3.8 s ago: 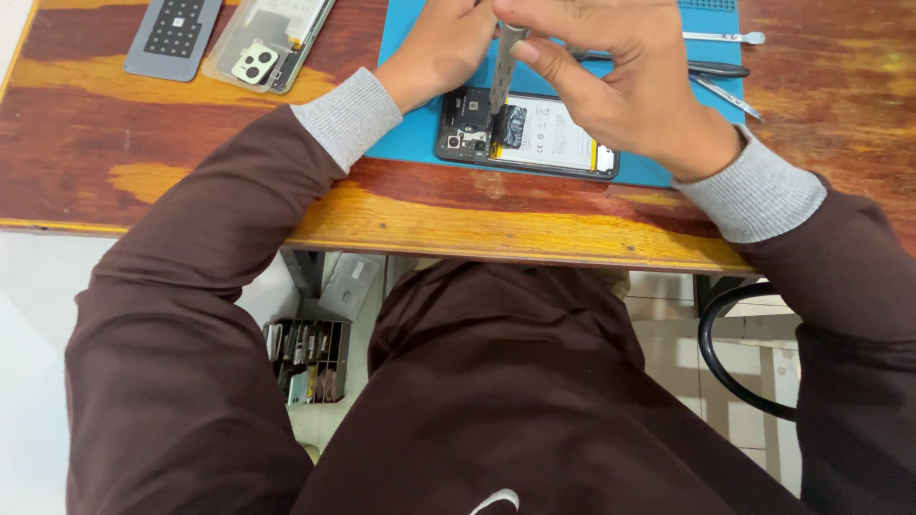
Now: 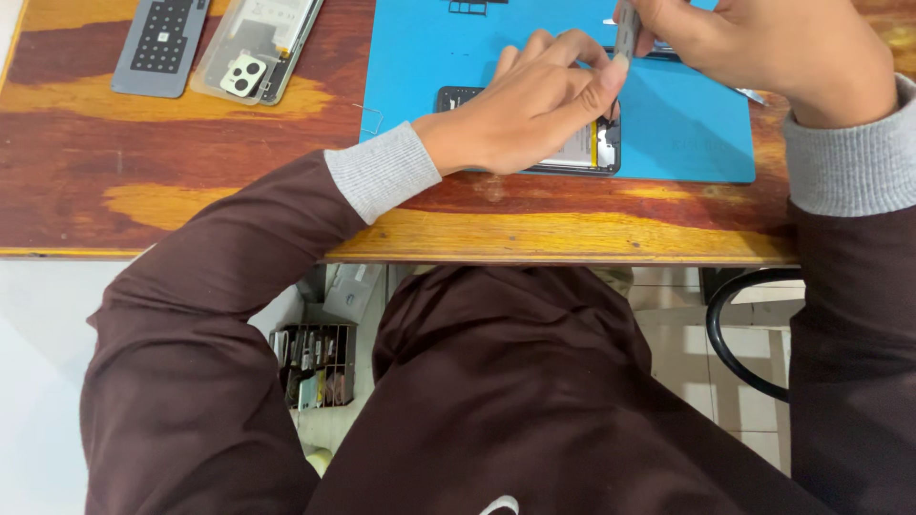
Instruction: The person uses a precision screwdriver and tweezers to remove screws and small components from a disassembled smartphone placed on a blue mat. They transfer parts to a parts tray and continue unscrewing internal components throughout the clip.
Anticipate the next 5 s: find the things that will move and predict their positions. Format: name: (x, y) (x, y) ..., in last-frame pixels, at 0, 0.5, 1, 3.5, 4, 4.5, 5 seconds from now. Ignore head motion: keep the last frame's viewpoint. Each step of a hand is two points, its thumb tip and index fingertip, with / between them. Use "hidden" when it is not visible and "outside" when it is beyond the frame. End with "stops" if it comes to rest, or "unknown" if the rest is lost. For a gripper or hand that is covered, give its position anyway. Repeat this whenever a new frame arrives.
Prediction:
opened black smartphone with exposed battery: (532, 134) (532, 134) (532, 134) (532, 134) (532, 134) (516, 131) (520, 119)
silver precision screwdriver: hidden hidden hidden (638, 72) (633, 68) (636, 33) (626, 68)

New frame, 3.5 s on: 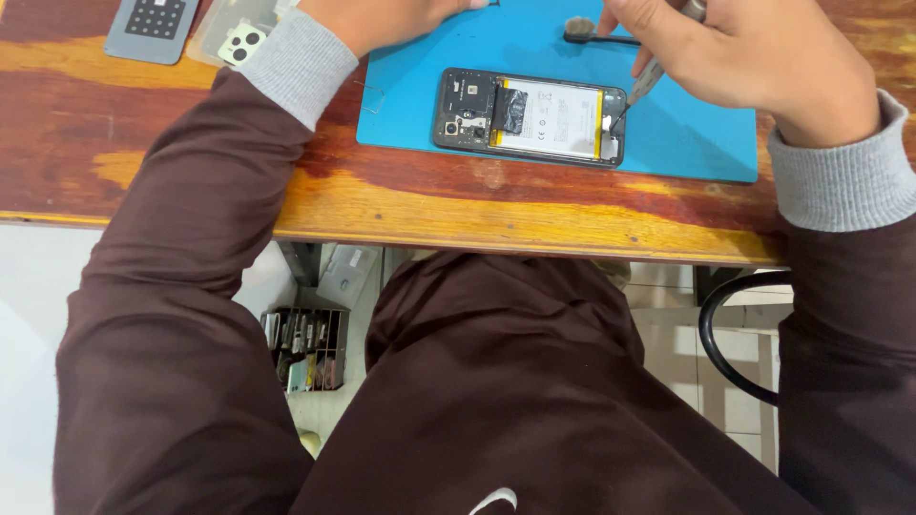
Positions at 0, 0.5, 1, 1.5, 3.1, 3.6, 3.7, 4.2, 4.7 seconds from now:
opened black smartphone with exposed battery: (530, 117) (530, 117) (532, 115) (535, 104) (510, 45) (480, 17) (476, 13) outside (494, 29)
silver precision screwdriver: (658, 60) (652, 56) (657, 20) (644, 57) (650, 14) outside outside outside (679, 24)
small black cleaning brush: (615, 37) (615, 37) (615, 37) (615, 37) (615, 37) (615, 37) (615, 37) (643, 25) (596, 81)
right hand: (615, 3)/(614, 16) outside/(641, 17) (596, 76)/(616, 34) (585, 109)/(618, 74) (555, 28)/(570, 5) outside (679, 18)/outside (638, 33)/(637, 15) (604, 94)/(616, 92)

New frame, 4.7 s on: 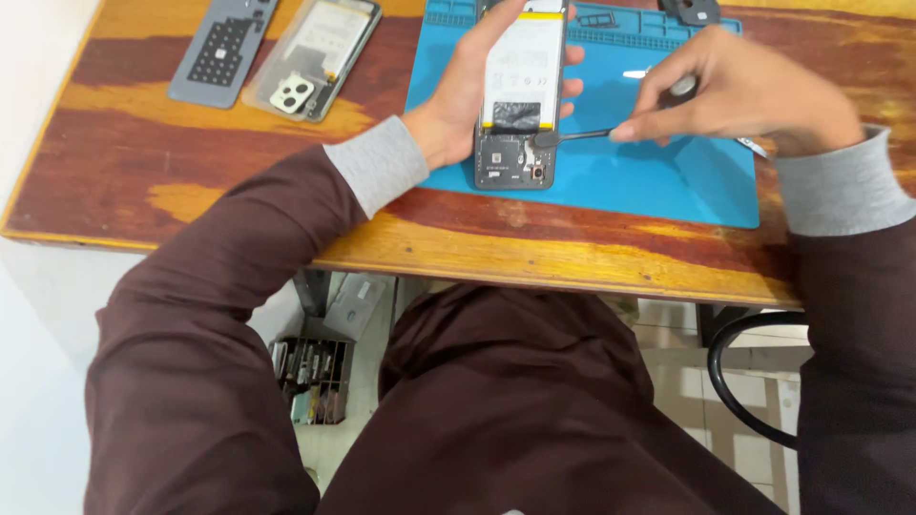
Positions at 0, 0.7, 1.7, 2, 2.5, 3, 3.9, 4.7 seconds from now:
opened black smartphone with exposed battery: (521, 89) (526, 87) (529, 118) (506, 145) (484, 142) stops
silver precision screwdriver: (683, 86) (625, 119) (657, 77) (678, 72) (660, 89) (668, 105) (657, 118) (657, 119)
small black cleaning brush: (608, 133) (550, 150) (568, 108) (592, 76) (585, 108) (589, 145) (591, 142) (580, 149)
left hand: outside/(572, 17) outside/(575, 19) outside/(584, 86) (561, 44)/(559, 100) (515, 190)/(527, 99) (512, 183)/(536, 98) (470, 183)/(473, 106) (438, 179)/(459, 97)
right hand: (615, 143)/(625, 141) (577, 163)/(615, 165) (586, 120)/(657, 114) (608, 90)/(668, 109) (596, 129)/(680, 127) (608, 153)/(693, 141) (598, 163)/(669, 161) (598, 161)/(652, 168)

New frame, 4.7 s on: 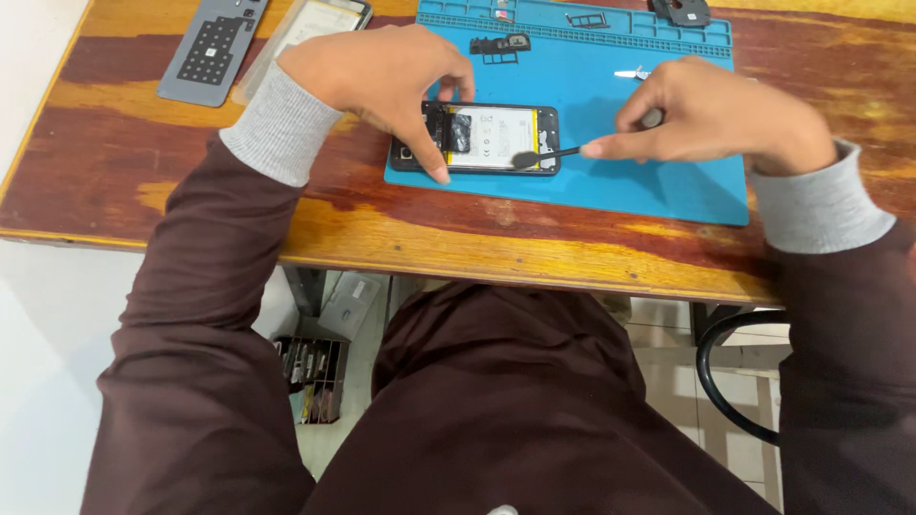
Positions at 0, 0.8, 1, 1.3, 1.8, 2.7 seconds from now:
opened black smartphone with exposed battery: (475, 139) (530, 155) stops
silver precision screwdriver: (651, 119) (621, 122) (607, 125) hidden hidden hidden
small black cleaning brush: (575, 150) (555, 132) (541, 135) (529, 134) (494, 161) (512, 154)
left hand: (434, 182)/(454, 101) (461, 107)/(469, 20) unknown
right hand: (593, 162)/(648, 167) (568, 136)/(616, 146) (557, 140)/(601, 150) (530, 145)/(567, 150) (509, 165)/(534, 164) (515, 157)/(560, 147)

